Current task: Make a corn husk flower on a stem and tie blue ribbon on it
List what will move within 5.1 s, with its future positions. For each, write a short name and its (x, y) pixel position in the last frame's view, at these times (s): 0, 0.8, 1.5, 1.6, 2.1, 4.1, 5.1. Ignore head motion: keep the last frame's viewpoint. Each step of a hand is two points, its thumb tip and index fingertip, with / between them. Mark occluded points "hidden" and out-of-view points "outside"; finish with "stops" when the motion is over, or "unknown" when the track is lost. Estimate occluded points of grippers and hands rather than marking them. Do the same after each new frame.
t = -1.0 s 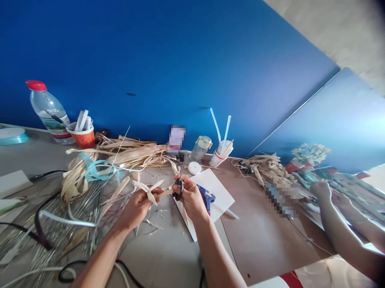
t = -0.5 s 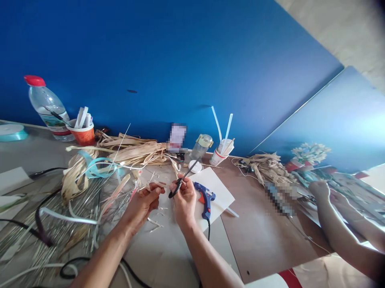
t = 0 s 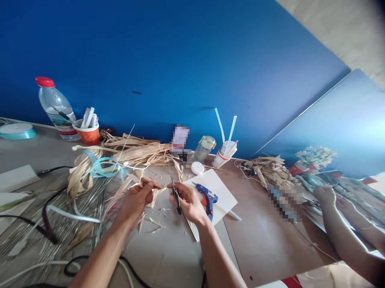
black-handled scissors: (176, 196) (169, 199) (169, 199) (168, 198) (167, 199) (173, 201) (173, 201)
corn husk flower: (154, 193) (150, 186) (150, 185) (150, 185) (150, 187) hidden (153, 187)
left hand: (157, 180)/(157, 187) (154, 180)/(150, 184) stops
right hand: (169, 198)/(167, 190) (167, 210)/(163, 201) (165, 210)/(163, 203) (166, 209)/(162, 203) (167, 209)/(164, 205) (172, 198)/(168, 199) (170, 192)/(171, 196)

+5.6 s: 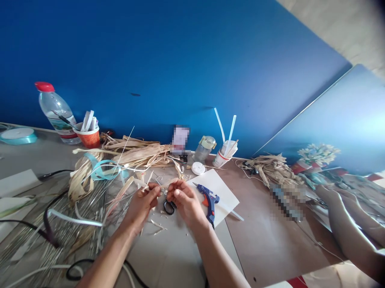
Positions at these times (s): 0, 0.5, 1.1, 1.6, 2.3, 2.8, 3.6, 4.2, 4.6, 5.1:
corn husk flower: (158, 189) (165, 185) (165, 189) (166, 187) (167, 194) (169, 200) (168, 200) (163, 193) (163, 193) (160, 194)
blue hot glue gun: (209, 198) (209, 198) (209, 198) (209, 198) (209, 198) (209, 198) (209, 198) (209, 197) (214, 196) (221, 180)
left hand: (161, 186)/(158, 191) (162, 189)/(167, 189) (166, 192)/(166, 192) (167, 192)/(167, 187) (169, 198)/(167, 192) (170, 204)/(167, 201) (169, 202)/(166, 202) (162, 200)/(160, 194) (162, 200)/(160, 194) (161, 200)/(157, 195)
right hand: (175, 189)/(172, 184) (183, 182)/(183, 187) (178, 184)/(179, 190) (178, 184)/(178, 190) (177, 187)/(179, 190) (175, 192)/(177, 196) (174, 190)/(174, 196) (210, 203)/(215, 212) (211, 203)/(212, 205) (225, 184)/(217, 180)

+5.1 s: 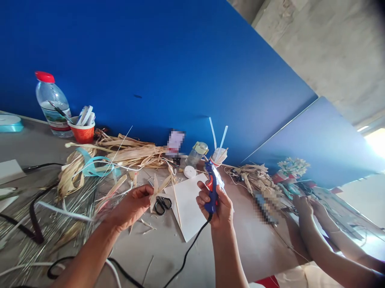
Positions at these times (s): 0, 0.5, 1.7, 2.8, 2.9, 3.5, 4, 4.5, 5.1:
corn husk flower: (156, 193) (155, 194) (154, 193) (167, 203) (166, 203) (166, 203) (165, 201) (161, 196) (160, 195)
blue hot glue gun: (212, 182) (197, 192) (195, 194) (188, 188) (189, 188) (188, 188) (188, 188) (207, 187) (195, 197)
left hand: (156, 198)/(152, 193) (154, 199)/(152, 195) (155, 196)/(150, 194) (166, 205)/(166, 204) (165, 205)/(167, 203) (164, 205)/(162, 206) (166, 204)/(163, 206) (161, 197)/(157, 198) (162, 197)/(155, 198)
right hand: (216, 186)/(209, 182) (202, 200)/(189, 198) (195, 201)/(184, 196) (175, 195)/(178, 197) (176, 195)/(178, 198) (174, 195)/(177, 197) (174, 194)/(174, 193) (204, 194)/(196, 195) (198, 207)/(185, 193)

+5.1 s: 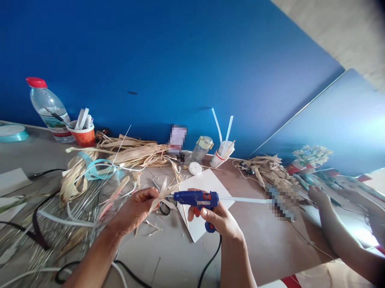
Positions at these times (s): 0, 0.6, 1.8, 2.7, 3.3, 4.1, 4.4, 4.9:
left hand: (163, 200)/(156, 200) (163, 198)/(157, 200) (161, 201)/(156, 194) (159, 200)/(154, 192) (160, 200)/(154, 192) (160, 199)/(153, 193) (160, 200)/(152, 192) (157, 199)/(151, 190)
right hand: (201, 210)/(188, 193) (197, 209)/(186, 191) (191, 209)/(183, 190) stops

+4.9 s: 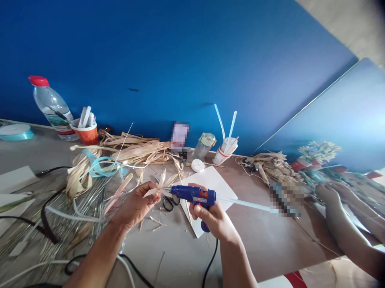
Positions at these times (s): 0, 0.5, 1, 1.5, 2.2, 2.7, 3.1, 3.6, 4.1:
blue hot glue gun: (197, 196) (195, 197) (196, 196) (195, 197) (211, 184) (213, 195) (205, 195) (202, 201) (206, 198)
left hand: (160, 195)/(154, 187) (161, 195)/(154, 187) (159, 192)/(153, 187) (158, 192)/(152, 187) (156, 189)/(154, 189) (157, 191)/(155, 191) (157, 192)/(154, 190) (159, 194)/(156, 192) (163, 194)/(160, 191)
right hand: (194, 204)/(189, 187) (192, 206)/(187, 186) (194, 205)/(188, 186) (192, 206)/(187, 186) (218, 185)/(207, 186) (212, 196)/(211, 195) (206, 194)/(203, 195) (207, 196)/(203, 197) (171, 185)/(170, 192)

